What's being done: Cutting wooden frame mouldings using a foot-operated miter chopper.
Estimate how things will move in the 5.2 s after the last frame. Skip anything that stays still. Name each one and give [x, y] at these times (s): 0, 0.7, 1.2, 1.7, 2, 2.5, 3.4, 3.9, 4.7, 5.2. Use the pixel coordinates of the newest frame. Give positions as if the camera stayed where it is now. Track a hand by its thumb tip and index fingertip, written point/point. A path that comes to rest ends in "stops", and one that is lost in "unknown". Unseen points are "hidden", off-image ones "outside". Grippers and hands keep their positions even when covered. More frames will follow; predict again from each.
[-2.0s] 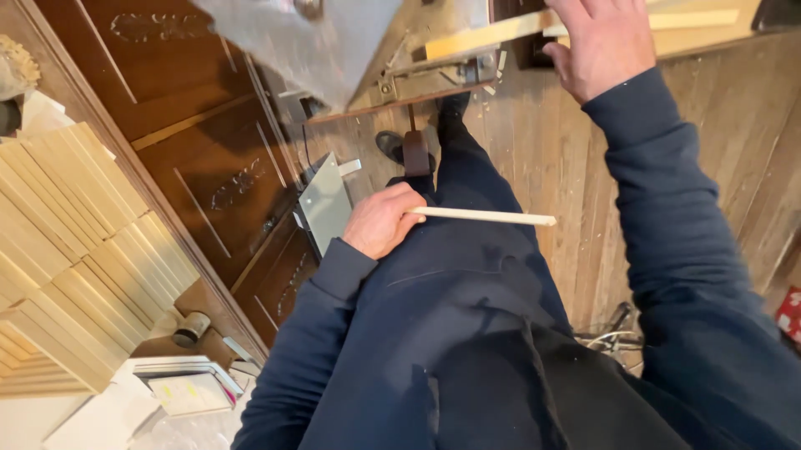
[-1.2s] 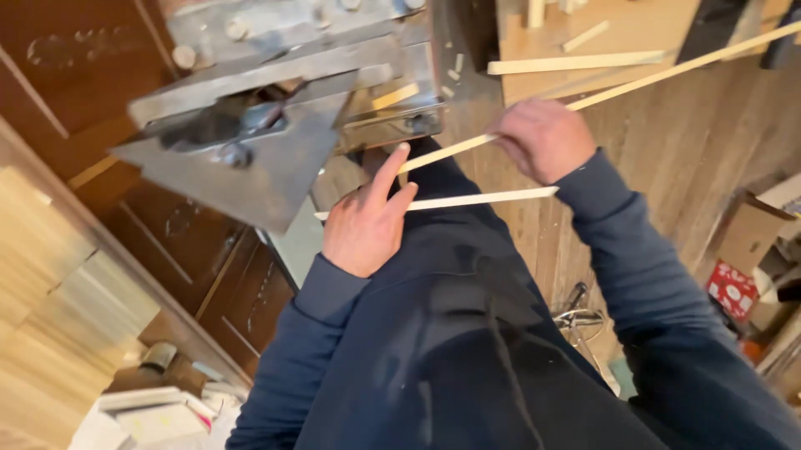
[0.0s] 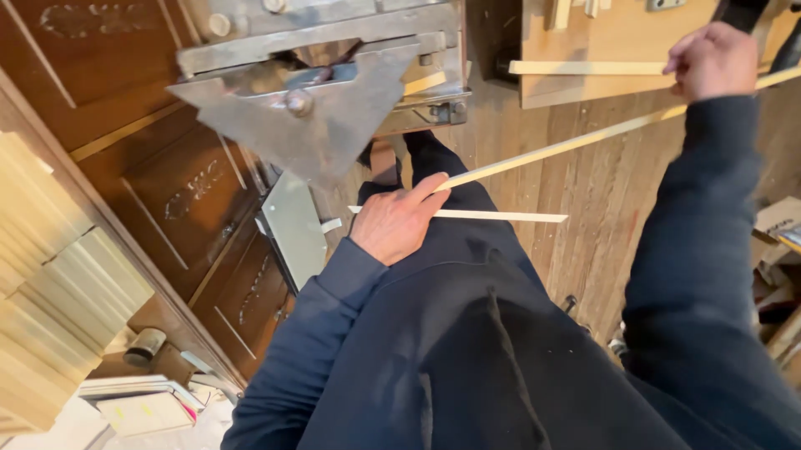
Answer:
short mitred wooden moulding: [458, 214] [456, 215] [466, 214] [452, 219] [410, 223] [275, 197] [265, 133] [231, 146] [305, 104] [294, 104]
long wooden moulding strip: [632, 125] [606, 139] [617, 145] [618, 141] [598, 150] [507, 117] [546, 65] [508, 63] [493, 72] [479, 83]
small wooden offcut: [424, 84] [428, 78] [607, 55] [701, 123] [672, 144] [533, 127] [457, 116] hidden hidden [313, 170]
left hand: [424, 211]/[442, 193] [426, 213]/[436, 197] [430, 216]/[443, 196] [416, 223]/[433, 201] [380, 232]/[389, 213] [248, 205]/[248, 193] [233, 138]/[240, 132] [226, 164]/[205, 142] [285, 115]/[297, 98] [273, 114]/[280, 103]
right hand: [685, 57]/[671, 60] [450, 73]/[452, 62] [604, 42]/[634, 58] [666, 113]/[680, 109] [642, 128]/[667, 125] [531, 99]/[558, 95] [477, 104]/[484, 104] [462, 93]/[448, 54] [446, 91]/[433, 56] [358, 133]/[330, 90]

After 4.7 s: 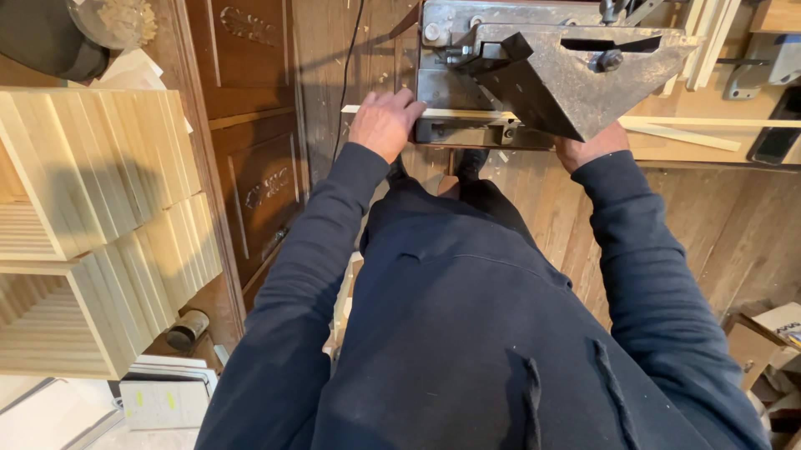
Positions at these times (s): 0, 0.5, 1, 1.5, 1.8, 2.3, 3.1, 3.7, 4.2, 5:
short mitred wooden moulding: [428, 112] [426, 108] [420, 108] [425, 109] [423, 111] [423, 107] [433, 109] [436, 108] [448, 106] [441, 104]
long wooden moulding strip: [601, 119] [606, 117] [556, 123] [529, 128] [527, 130] [526, 128] [566, 126] [590, 111] [606, 106] [607, 104]
small wooden offcut: hidden [470, 146] [460, 128] [462, 128] [461, 128] [461, 124] [468, 125] [455, 88] hidden hidden
left hand: [409, 117]/[422, 107] [400, 113]/[407, 107] [343, 114]/[341, 104] [350, 110]/[343, 99] [349, 111]/[344, 102] [350, 106]/[346, 100] [343, 121]/[346, 115] [438, 90]/[436, 82] [466, 97]/[467, 94] [474, 102]/[472, 95]
right hand: [554, 127]/[551, 98] [477, 142]/[468, 101] [466, 138]/[452, 108] [471, 130]/[451, 111] [467, 133]/[453, 112] [465, 130]/[453, 108] [475, 133]/[466, 101] [474, 130]/[494, 97] [484, 128]/[491, 109] [557, 146]/[562, 141]

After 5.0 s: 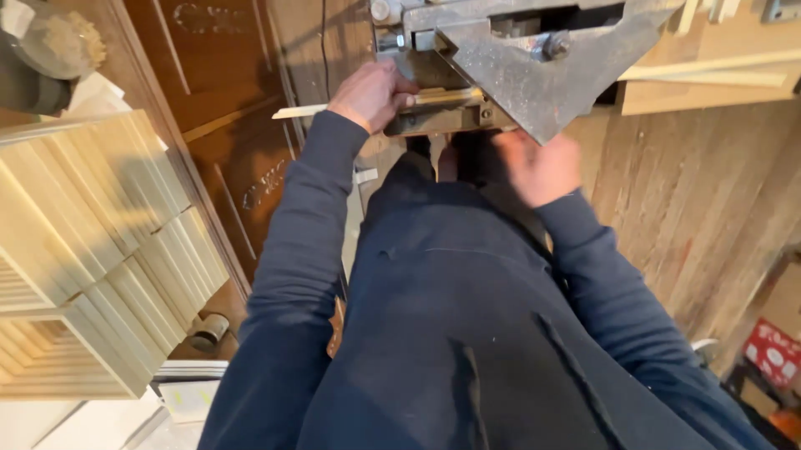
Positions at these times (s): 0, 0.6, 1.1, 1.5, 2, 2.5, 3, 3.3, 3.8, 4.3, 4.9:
short mitred wooden moulding: [379, 104] [374, 105] [366, 105] [364, 106] stops
long wooden moulding strip: [557, 84] [541, 88] [539, 87] [539, 89] [534, 86] [527, 94] [519, 107] [499, 110] [477, 123] [476, 112] [511, 100]
small wooden offcut: hidden [586, 137] [582, 140] [584, 147] [585, 157] hidden hidden hidden hidden hidden hidden
left hand: [414, 98]/[412, 89] [407, 101]/[419, 90] [405, 103]/[422, 92] [399, 103]/[424, 93] [402, 104]/[424, 92] [401, 97]/[423, 94] [345, 114]/[342, 109] [275, 118]/[271, 109] [287, 108]/[280, 97] [278, 105]/[267, 92] [406, 90]/[408, 80]
right hand: [502, 139]/[509, 133] [635, 68]/[620, 93] [625, 77]/[607, 83] [626, 79]/[613, 69] [623, 93]/[611, 95] [416, 140]/[427, 92] [414, 141]/[414, 97] [414, 141]/[416, 97] [415, 146]/[418, 105] [410, 142]/[414, 99] [417, 140]/[428, 89]

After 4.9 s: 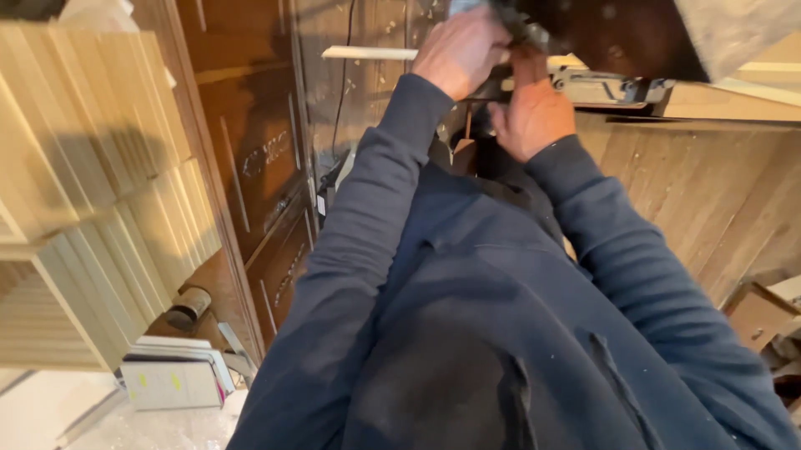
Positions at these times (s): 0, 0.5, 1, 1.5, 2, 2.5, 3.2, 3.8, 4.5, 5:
long wooden moulding strip: [619, 65] [618, 65] [633, 71] [624, 76] [626, 76] [640, 73] [647, 65] [636, 70] [632, 71] [628, 72]
left hand: [502, 42]/[505, 32] [486, 60]/[491, 51] [492, 71]/[493, 59] [492, 70]/[493, 60] [496, 72]/[497, 60] [497, 72]/[496, 59] [489, 67]/[495, 54] [489, 67]/[493, 55] stops
right hand: [492, 105]/[520, 47] [502, 123]/[520, 77] [668, 94]/[655, 109] [669, 83]/[661, 82] [672, 84]/[665, 82] [563, 206]/[559, 201] [645, 79]/[641, 59] [612, 78]/[617, 58] [616, 62]/[626, 39] [624, 63]/[629, 46]

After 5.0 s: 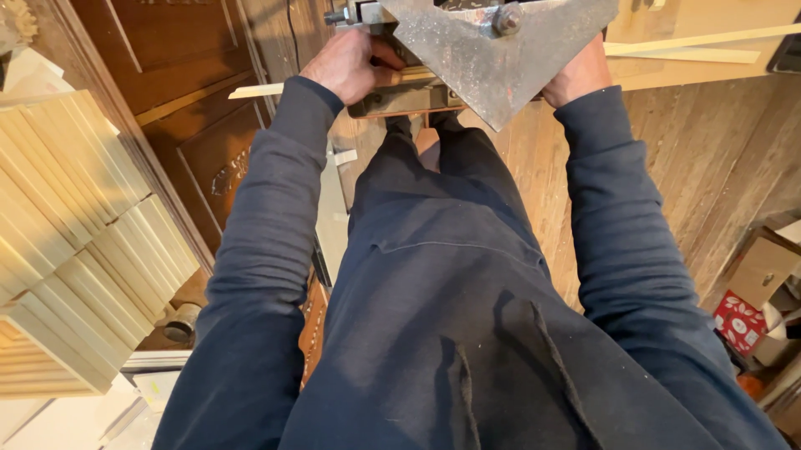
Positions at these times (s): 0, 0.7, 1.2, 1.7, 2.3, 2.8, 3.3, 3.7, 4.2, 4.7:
long wooden moulding strip: [532, 59] [531, 57] [532, 58] [528, 59] [527, 60] [525, 57] [522, 53] [510, 60] [498, 67] [507, 52]
left hand: [392, 79]/[395, 63] [391, 77]/[396, 61] [389, 77]/[396, 62] [391, 77]/[395, 64] [392, 78]/[396, 63] [390, 75]/[395, 60] [389, 73]/[394, 60] [391, 72]/[389, 59] [373, 70]/[383, 56] [390, 72]/[383, 64]
right hand: [527, 50]/[529, 31] [511, 72]/[518, 50] [504, 73]/[504, 47] [510, 76]/[507, 53] [498, 70]/[501, 46] [490, 68]/[495, 34] [496, 71]/[515, 37] [501, 81]/[518, 58] [505, 84]/[519, 69] [505, 66]/[513, 53]

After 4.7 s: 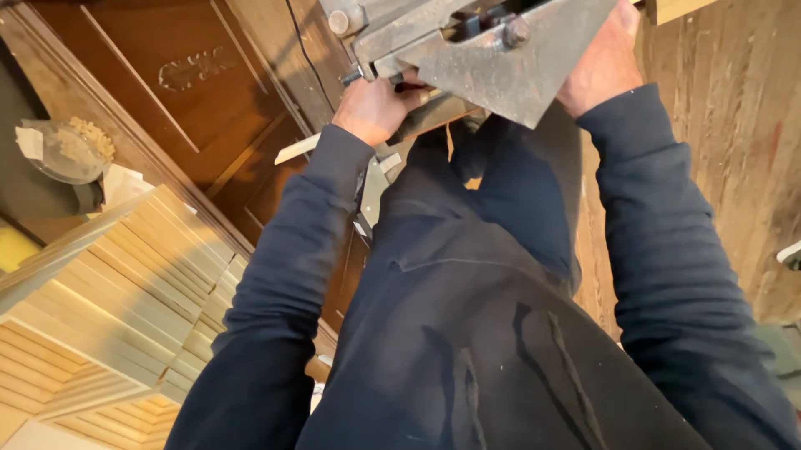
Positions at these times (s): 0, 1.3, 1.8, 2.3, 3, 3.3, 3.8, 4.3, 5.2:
long wooden moulding strip: [538, 44] [544, 41] [547, 41] [552, 46] [549, 43] [554, 37] [548, 35] [547, 40] [558, 37]

